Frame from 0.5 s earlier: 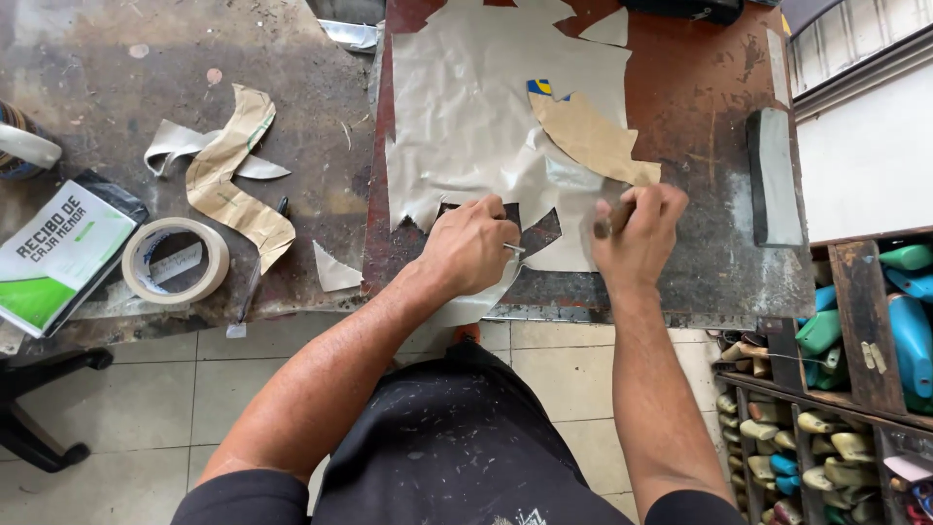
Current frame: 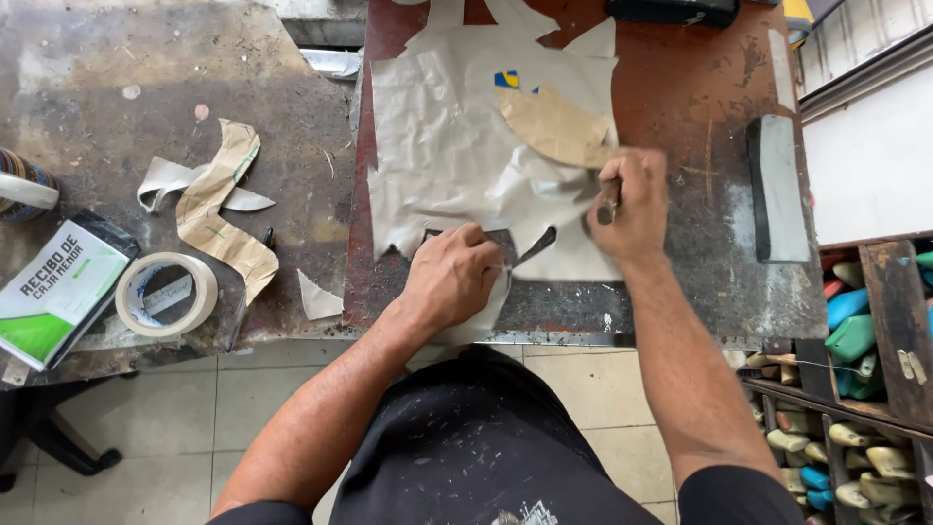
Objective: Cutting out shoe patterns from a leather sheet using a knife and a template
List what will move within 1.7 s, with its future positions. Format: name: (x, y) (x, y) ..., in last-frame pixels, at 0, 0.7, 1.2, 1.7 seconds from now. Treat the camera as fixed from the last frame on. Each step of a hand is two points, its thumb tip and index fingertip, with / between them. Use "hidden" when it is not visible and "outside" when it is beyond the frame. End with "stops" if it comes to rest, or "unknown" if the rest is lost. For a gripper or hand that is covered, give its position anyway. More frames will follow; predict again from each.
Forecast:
wooden-handled knife: (608, 201) (631, 286) (586, 275) (596, 262)
rounded brown paper template with blue-yellow tip: (555, 125) (552, 79) stops
left hand: (495, 268)/(492, 265) (536, 232)/(551, 226) (535, 235)/(543, 228) (535, 234)/(540, 234)
right hand: (608, 185)/(609, 177) (602, 263)/(595, 251) (562, 255)/(572, 249) (567, 243)/(576, 233)

